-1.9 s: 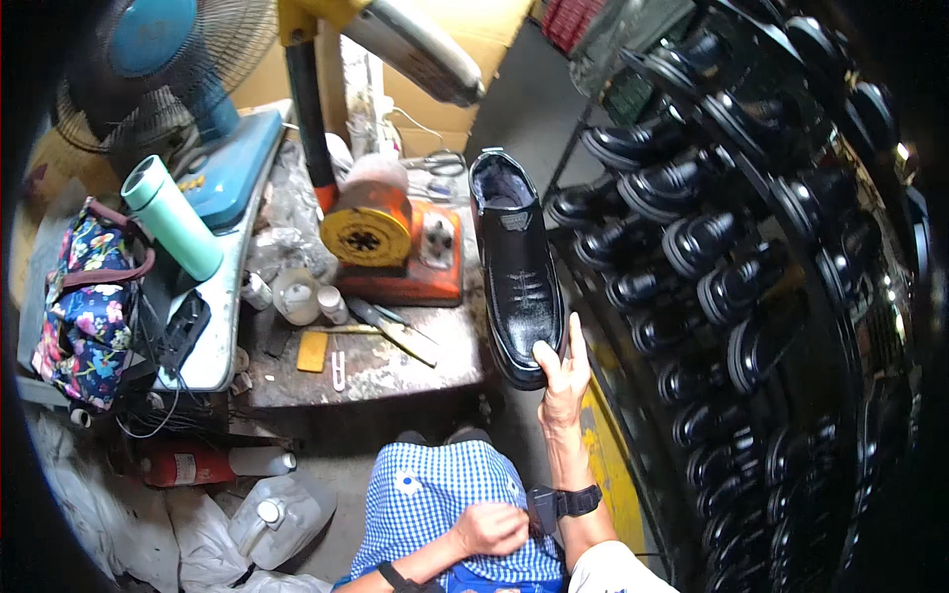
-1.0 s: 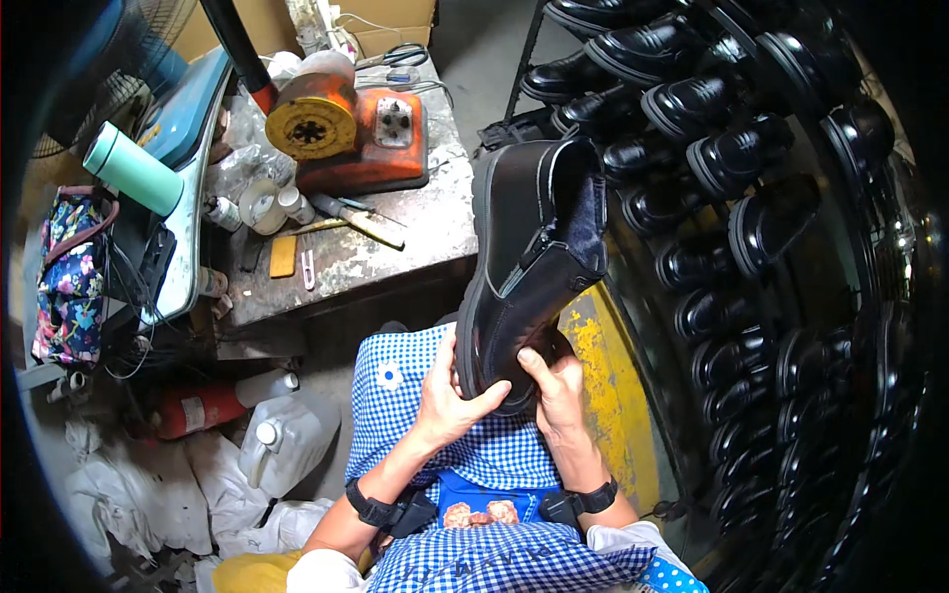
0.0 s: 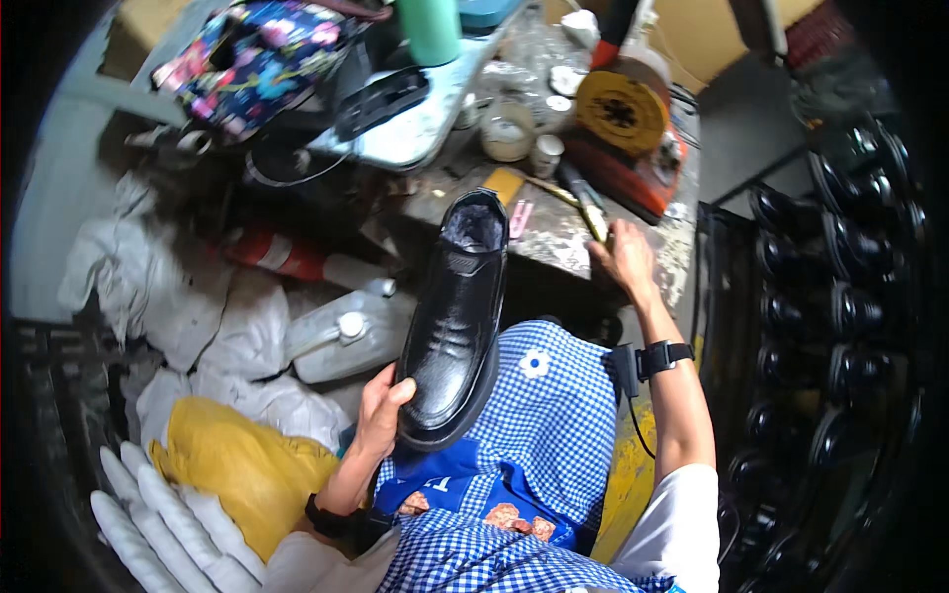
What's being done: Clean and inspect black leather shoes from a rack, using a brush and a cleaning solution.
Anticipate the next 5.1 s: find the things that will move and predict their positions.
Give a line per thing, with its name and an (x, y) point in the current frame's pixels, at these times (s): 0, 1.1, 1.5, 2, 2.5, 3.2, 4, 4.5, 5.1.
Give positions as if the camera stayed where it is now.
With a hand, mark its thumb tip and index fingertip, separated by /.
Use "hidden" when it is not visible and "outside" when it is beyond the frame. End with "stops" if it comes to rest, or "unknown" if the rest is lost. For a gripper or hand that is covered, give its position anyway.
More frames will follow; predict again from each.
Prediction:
black leather shoe: (454, 323) (434, 345) (436, 336) (431, 332) (588, 373) (773, 537) (818, 495) stops
wooden-handled brush: (586, 203) (495, 369) (621, 258) (595, 203) (609, 216) stops
left hand: (410, 381)/(427, 362) (402, 396)/(419, 384) (386, 378)/(424, 375) (379, 381)/(410, 381) (480, 428)/(506, 377) (640, 459)/(655, 449) (629, 460)/(637, 455) stops
right hand: (592, 244)/(615, 231) (548, 404)/(545, 387) (646, 302)/(645, 287) (631, 237)/(631, 218) (572, 451)/(629, 376) (760, 549)/(774, 543) (824, 500)/(830, 495) (817, 486)/(816, 500) (776, 536)/(782, 548)

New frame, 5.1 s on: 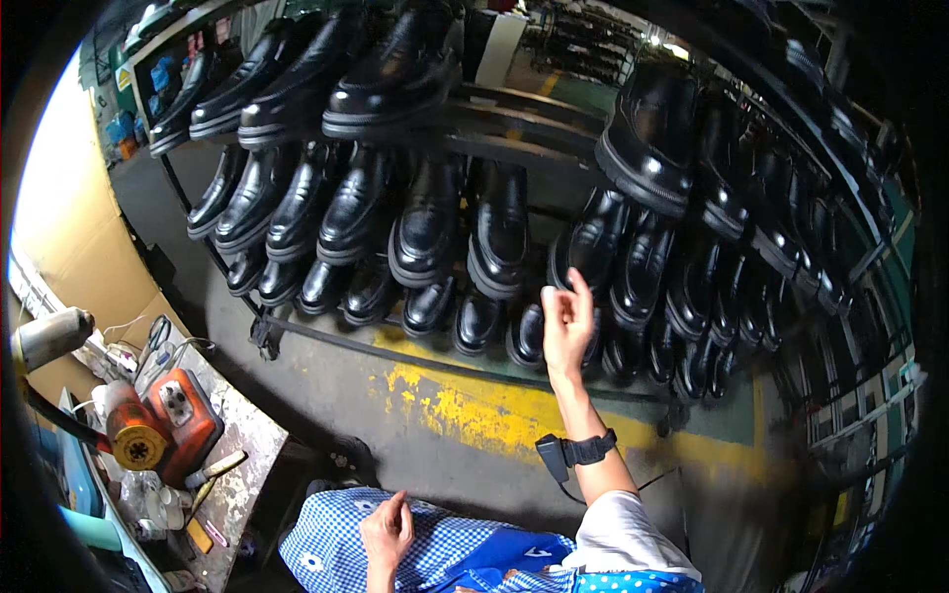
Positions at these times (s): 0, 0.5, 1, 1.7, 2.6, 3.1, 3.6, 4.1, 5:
black leather shoe: (727, 298) (727, 298) (727, 298) (727, 298) (727, 298) (728, 322) (725, 331) (728, 335) (728, 301)
left hand: (404, 506)/(403, 495) (405, 507)/(404, 496) (406, 503)/(405, 489) (395, 495)/(398, 476) (387, 488)/(384, 472) stops
right hand: (546, 293)/(571, 271) (583, 272)/(606, 280) (574, 346)/(589, 323) (560, 450)/(555, 445) (732, 323)/(724, 327) (712, 359)/(735, 357) (709, 371)/(727, 372) (720, 391)/(714, 376) (760, 331)/(744, 344)

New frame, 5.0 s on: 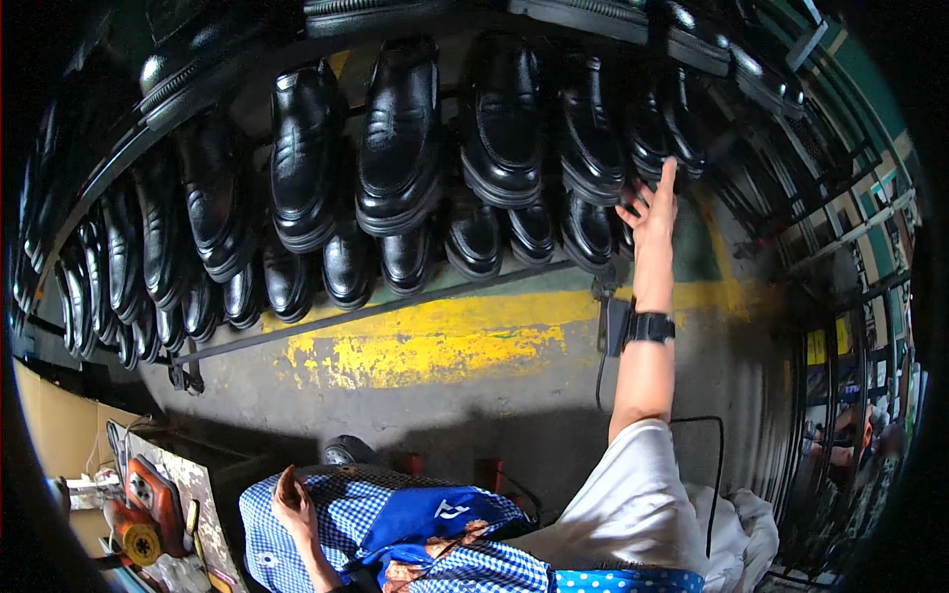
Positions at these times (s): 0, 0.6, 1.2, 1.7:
black leather shoe: (645, 130) (676, 182) (676, 230) (677, 216)
right hand: (669, 159)/(655, 180) (696, 258)/(682, 256) (674, 319)/(688, 316) (676, 299)/(692, 300)

